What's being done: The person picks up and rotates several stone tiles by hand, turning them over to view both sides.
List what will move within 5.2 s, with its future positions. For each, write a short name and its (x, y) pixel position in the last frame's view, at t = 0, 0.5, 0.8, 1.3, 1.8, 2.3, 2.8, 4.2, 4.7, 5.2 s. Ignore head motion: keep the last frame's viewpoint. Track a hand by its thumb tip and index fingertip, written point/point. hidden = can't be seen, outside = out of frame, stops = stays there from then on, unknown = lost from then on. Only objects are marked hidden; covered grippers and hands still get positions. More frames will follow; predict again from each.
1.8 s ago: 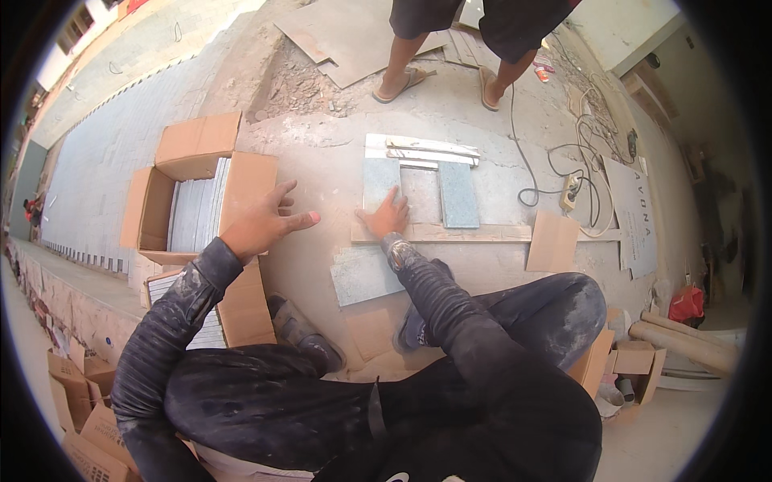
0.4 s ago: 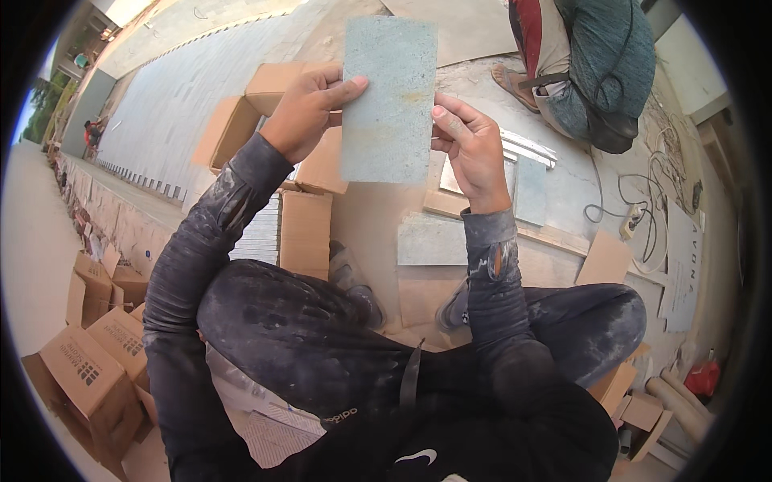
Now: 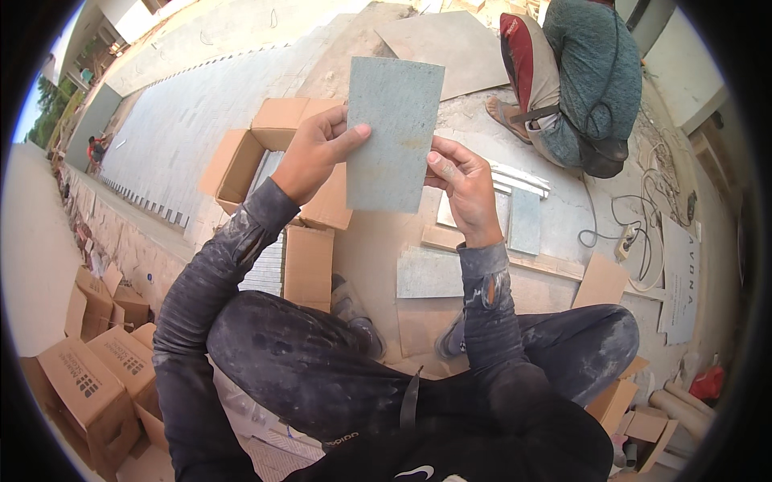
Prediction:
gray-green stone tile with yellowish stain: (392, 135) (403, 160) (395, 173) (403, 197) (404, 197) (408, 194) (420, 190) (416, 187) (388, 186) (403, 169)
left hand: (370, 128)/(370, 119) (388, 143)/(387, 137) (383, 120)/(382, 110) (383, 133)/(380, 122) (369, 124)/(371, 120) (365, 115)/(369, 115) (355, 94)/(373, 107) (369, 124)/(371, 124) (364, 112)/(378, 123) (372, 131)/(381, 132)
right hand: (432, 154)/(422, 138) (429, 149)/(418, 146) (425, 156)/(412, 156) (407, 178)/(347, 195) (413, 174)/(336, 193) (419, 176)/(339, 193) (425, 173)/(342, 194) (432, 162)/(375, 153) (411, 157)/(389, 158) (437, 151)/(426, 140)

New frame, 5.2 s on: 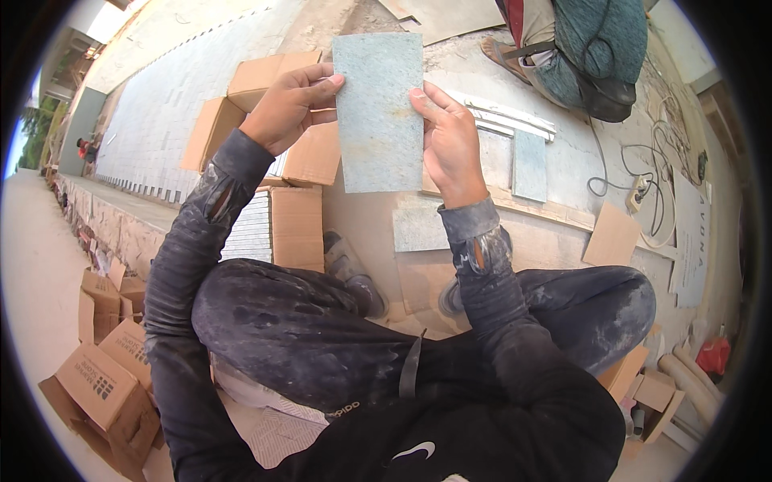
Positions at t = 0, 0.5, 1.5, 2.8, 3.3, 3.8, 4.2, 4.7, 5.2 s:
gray-green stone tile with yellowish stain: (380, 113) (378, 123) (539, 151) (528, 156) (530, 157) (531, 157) (531, 163) stops
speckled gray-green stone tile: (421, 229) (421, 229) (421, 229) (421, 229) (421, 229) (421, 229) (421, 229) (370, 234) (385, 164)
left hand: (339, 75)/(352, 77) (354, 90)/(350, 92) (374, 112)/(364, 98) (372, 122)/(365, 107) (372, 124)/(365, 109) (374, 126)/(366, 112) (389, 129)/(374, 110) (377, 129)/(364, 110) (367, 93)/(351, 77)
right hand: (415, 89)/(405, 79) (398, 97)/(412, 81) (545, 145)/(545, 143) (515, 166)/(553, 163) (516, 167)/(555, 160) (517, 166)/(553, 159) (463, 169)/(482, 146) (429, 247)/(427, 201) (431, 114)/(368, 122)

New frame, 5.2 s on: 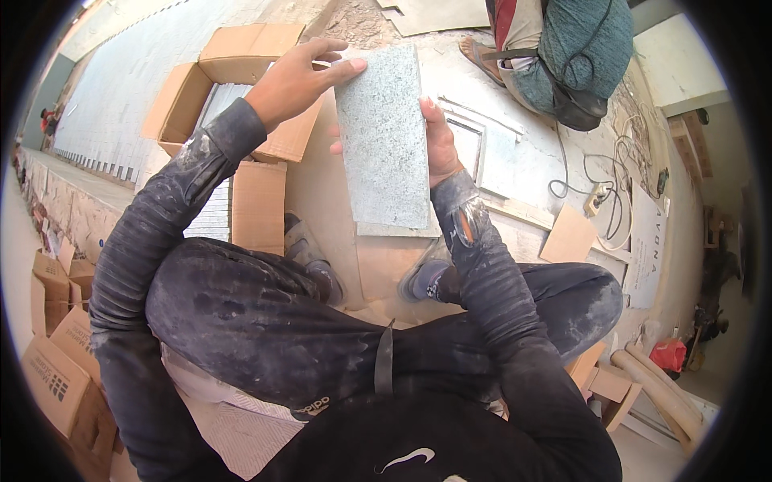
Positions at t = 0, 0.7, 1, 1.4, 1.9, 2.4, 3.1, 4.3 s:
speckled gray-green stone tile: (384, 139) (415, 134) (423, 126) (430, 120) (440, 106) (406, 65) (402, 80) (509, 153)
left hand: (362, 67)/(341, 50) (343, 43)/(343, 47) (346, 37)/(353, 44) (350, 31)/(361, 34) (367, 44)/(368, 46) (358, 40)/(360, 47) (349, 37)/(349, 45) (390, 101)/(381, 91)
right hand: (428, 97)/(354, 98) (453, 85)/(361, 79) (461, 95)/(371, 84) (470, 96)/(381, 83) (462, 92)/(382, 80) (431, 73)/(436, 56) (438, 73)/(425, 63) (518, 154)/(524, 157)

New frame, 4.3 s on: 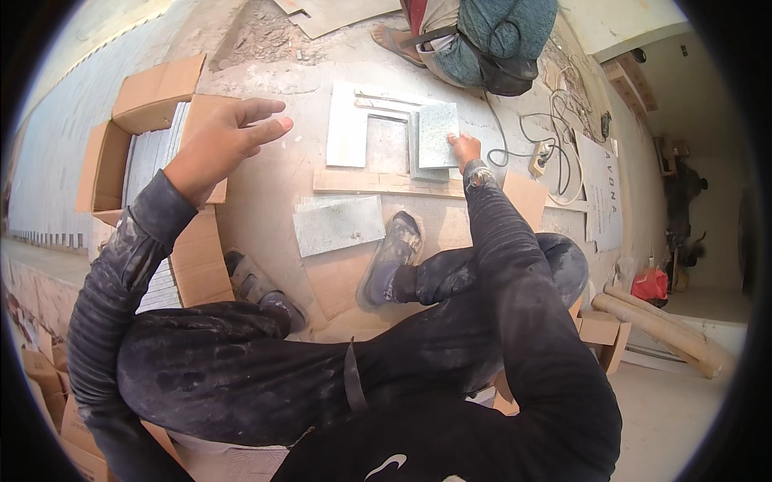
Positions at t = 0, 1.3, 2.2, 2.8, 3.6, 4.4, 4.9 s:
gray-green stone tile with dark blemish: (340, 227) (340, 227) (340, 227) (326, 230) (254, 174) (260, 111) (241, 121)
right hand: (448, 133)/(456, 134) (415, 156)/(456, 143) unknown

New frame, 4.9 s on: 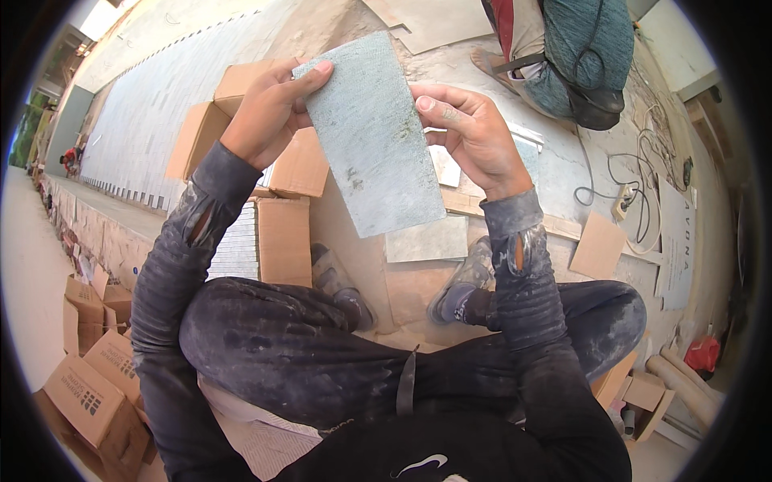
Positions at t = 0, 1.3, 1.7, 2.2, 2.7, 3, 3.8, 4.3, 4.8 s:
gray-green stone tile with dark blemish: (373, 136) (394, 140) (388, 173) (385, 166) (389, 152) (408, 126) (461, 111) (453, 116) (444, 118)
left hand: (327, 67)/(334, 71) (344, 66)/(351, 35) (345, 79)/(347, 73) (344, 77)/(343, 71) (345, 70)/(347, 62) (370, 101)/(347, 48) (405, 162)/(393, 74) (403, 149)/(393, 65) (392, 118)/(396, 80)
right hand: (421, 102)/(403, 93) (405, 115)/(375, 117) (390, 141)/(316, 172) (398, 141)/(343, 153) (455, 99)/(349, 119) (463, 97)/(385, 79) (536, 97)/(433, 50) (527, 94)/(417, 57) (514, 96)/(412, 66)

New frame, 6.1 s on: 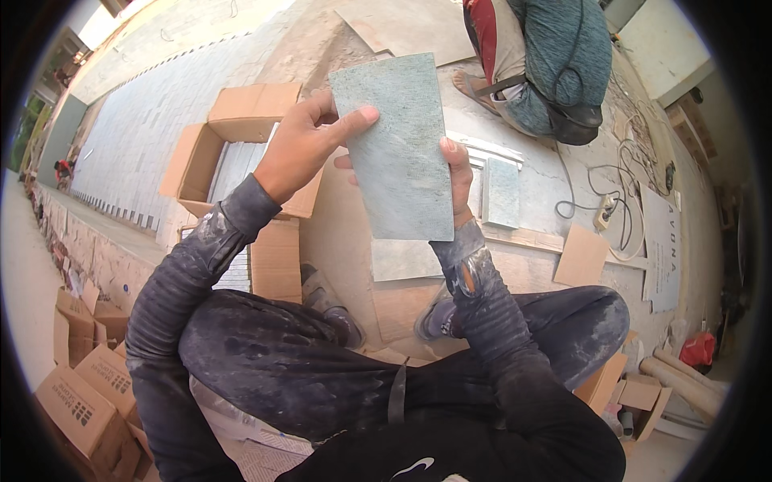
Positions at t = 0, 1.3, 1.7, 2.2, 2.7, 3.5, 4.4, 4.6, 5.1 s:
gray-green stone tile with dark blemish: (397, 149) (362, 133) (350, 114) (346, 109) (345, 105) (368, 93) (375, 94) (379, 95) (405, 142)
left hand: (372, 113)/(364, 118) (321, 96)/(331, 97) (299, 87)/(314, 87) (293, 83)/(307, 86) (301, 84)/(310, 80) (327, 83)/(327, 78) (296, 65)/(312, 73) (296, 67)/(312, 74) (346, 127)/(350, 131)
right hand: (452, 137)/(370, 119) (419, 117)/(399, 118) (425, 121)/(402, 121) (423, 126)/(405, 120) (411, 136)/(399, 126) (420, 129)/(415, 122) (457, 111)/(446, 107) (460, 110)/(447, 106) (474, 110)/(461, 111)

